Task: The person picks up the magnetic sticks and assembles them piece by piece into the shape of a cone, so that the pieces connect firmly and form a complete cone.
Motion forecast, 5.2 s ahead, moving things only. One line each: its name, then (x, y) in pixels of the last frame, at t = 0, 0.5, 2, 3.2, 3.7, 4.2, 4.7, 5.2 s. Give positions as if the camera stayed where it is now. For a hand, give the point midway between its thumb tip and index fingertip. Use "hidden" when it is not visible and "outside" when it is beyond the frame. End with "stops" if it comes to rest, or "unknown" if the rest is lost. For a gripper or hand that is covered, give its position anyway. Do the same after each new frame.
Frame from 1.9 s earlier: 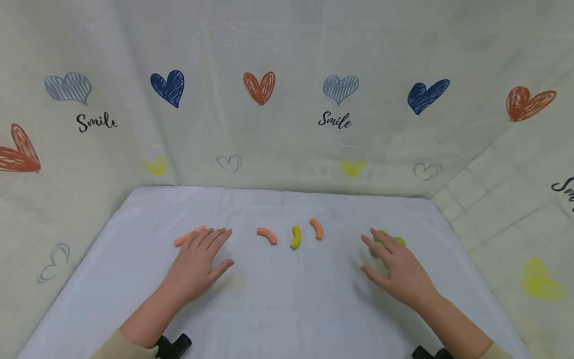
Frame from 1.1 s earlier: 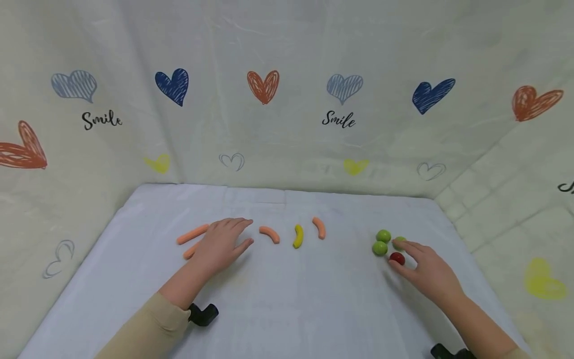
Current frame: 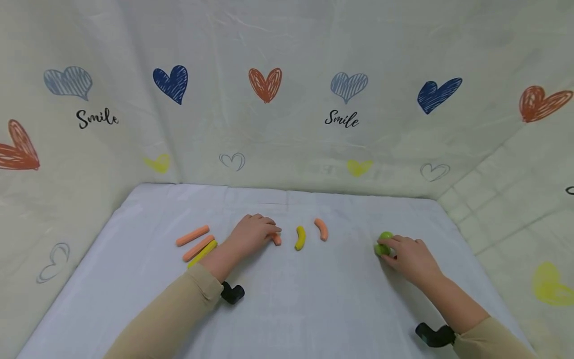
pink curved magnetic stick: (275, 237) (276, 236) (263, 261) (263, 264) stops
green magnetic ball: (381, 249) (381, 250) (304, 261) (279, 259) stops
left hand: (285, 234) (285, 239) (272, 262) stops
right hand: (390, 253) (391, 254) (311, 263) (285, 262) (287, 253) (301, 243) (306, 237) (305, 236)

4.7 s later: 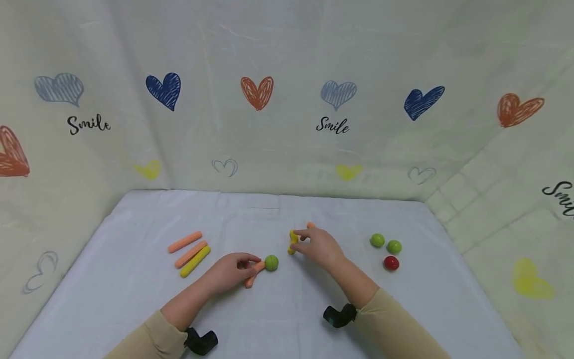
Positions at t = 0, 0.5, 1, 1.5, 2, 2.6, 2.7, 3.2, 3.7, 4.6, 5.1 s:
pink curved magnetic stick: (254, 272) (254, 272) (254, 272) (254, 272) (254, 273) (255, 273) (255, 273) (260, 279) (263, 281) stops
yellow curved magnetic stick: (293, 240) (294, 240) (293, 239) (294, 240) (291, 259) stops
left hand: (267, 267) (267, 267) (267, 267) (268, 266) (269, 265) (268, 266) (268, 268) (270, 277) (273, 278) (280, 259) (282, 261)
right hand: (299, 241) (298, 240) (301, 241) (303, 241) (300, 260) (298, 263) (298, 263) (296, 260) (295, 259) (334, 241) (384, 237)

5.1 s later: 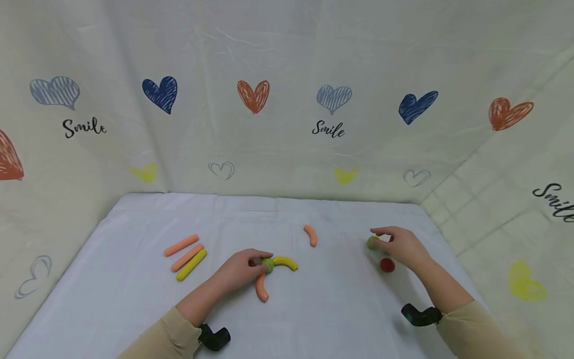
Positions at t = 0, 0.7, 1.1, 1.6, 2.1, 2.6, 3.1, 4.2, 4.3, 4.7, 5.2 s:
green magnetic ball: (373, 242) (373, 242) (371, 241) (361, 244) (344, 249) (324, 260) (305, 262) (295, 259) stops
left hand: (279, 264) (277, 263) (277, 263) (275, 264) (272, 264) (273, 267) (273, 269) (273, 267) (273, 265) (276, 258) (289, 254)
right hand: (380, 239) (382, 243) (380, 244) (369, 246) (352, 252) (330, 261) (310, 264) (301, 257) (302, 257) (312, 250) (320, 236)

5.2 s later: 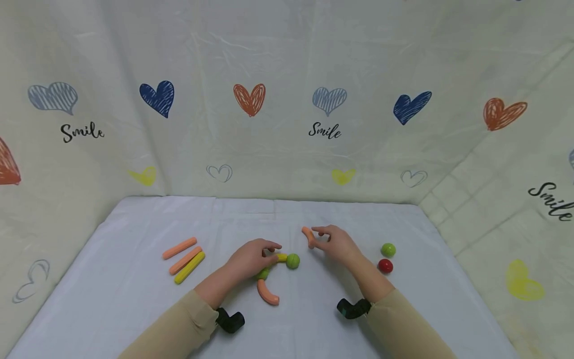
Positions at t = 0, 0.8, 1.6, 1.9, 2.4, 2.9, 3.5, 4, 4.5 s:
pink curved magnetic stick: (265, 293) (265, 294) (268, 295) (268, 295) (267, 294) (271, 296) (282, 302) (296, 297) (301, 295)
yellow curved magnetic stick: (279, 258) (279, 257) (279, 257) (279, 258) (279, 257) (280, 257) (272, 265) (269, 271) (270, 274)
pink curved magnetic stick: (309, 235) (309, 234) (309, 244) (312, 257) (310, 267) (308, 264) (302, 259) (294, 255) (293, 253)
green magnetic ball: (263, 274) (264, 275) (264, 276) (264, 276) (264, 276) (264, 277) (265, 285) (274, 291) (279, 292)
green magnetic ball: (292, 261) (293, 261) (293, 260) (293, 260) (293, 259) (293, 259) (287, 258) (280, 256) (278, 257)
left hand: (287, 256) (291, 259) (290, 259) (290, 259) (291, 259) (290, 259) (283, 262) (279, 267) (279, 269)
right hand: (318, 237) (314, 231) (313, 241) (313, 254) (313, 267) (312, 264) (306, 259) (299, 256) (297, 255)

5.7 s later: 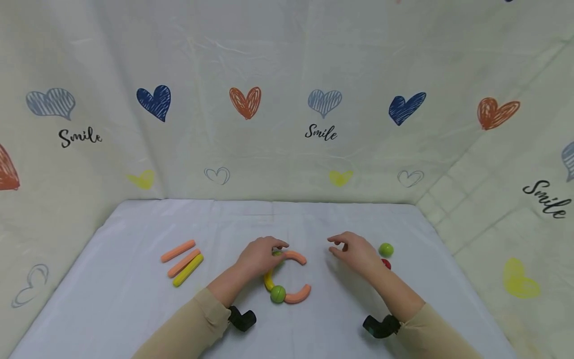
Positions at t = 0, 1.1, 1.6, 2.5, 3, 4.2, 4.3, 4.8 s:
pink curved magnetic stick: (300, 296) (299, 296) (299, 297) (299, 295) (300, 292) (306, 288) (308, 286) (311, 282)
yellow curved magnetic stick: (268, 280) (269, 281) (269, 281) (268, 282) (266, 284) (270, 288) (272, 290) (278, 293)
pink curved magnetic stick: (295, 255) (296, 255) (296, 256) (295, 255) (289, 253) (283, 252) stops
green magnetic ball: (278, 294) (278, 295) (278, 294) (278, 294) (278, 295) (287, 297) (291, 298) (298, 296)
green magnetic ball: (386, 249) (386, 249) (385, 249) (365, 241) (319, 255) (300, 255) (298, 254) (295, 251)
right hand: (337, 248) (395, 244) (393, 248) (370, 242) (324, 255) (304, 255) (304, 255) (300, 253)

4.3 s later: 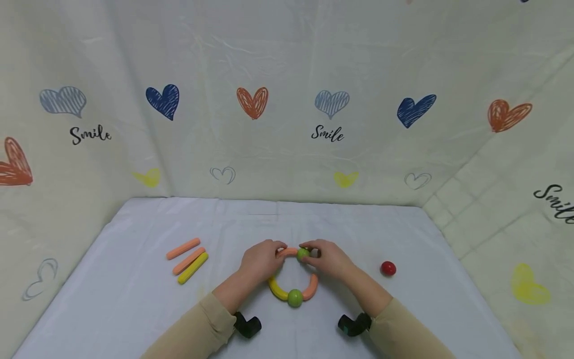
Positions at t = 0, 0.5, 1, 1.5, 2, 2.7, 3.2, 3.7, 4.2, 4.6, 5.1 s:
pink curved magnetic stick: (312, 287) (316, 283) (316, 281) (316, 281) (316, 280) (311, 275) (313, 272) (313, 270) (312, 267) (311, 266) (307, 262)
yellow curved magnetic stick: (276, 290) (282, 293) (281, 293) (282, 293) (282, 293) (283, 293) (285, 293) (286, 291) (288, 292) (292, 292) (294, 290)
green magnetic ball: (295, 298) (302, 297) (303, 296) (303, 297) (304, 297) (304, 295) (307, 291) (307, 290) (309, 287) (310, 284) (311, 278)
green magnetic ball: (303, 254) (299, 252) (299, 252) (299, 252) (298, 253) (301, 255) (300, 255) (300, 255) (299, 253) (295, 252) (290, 251)
right hand: (308, 256) (305, 254) (318, 260) (324, 277) (322, 276) (316, 269) (316, 266) (315, 264) (315, 263) (312, 258) (308, 256)

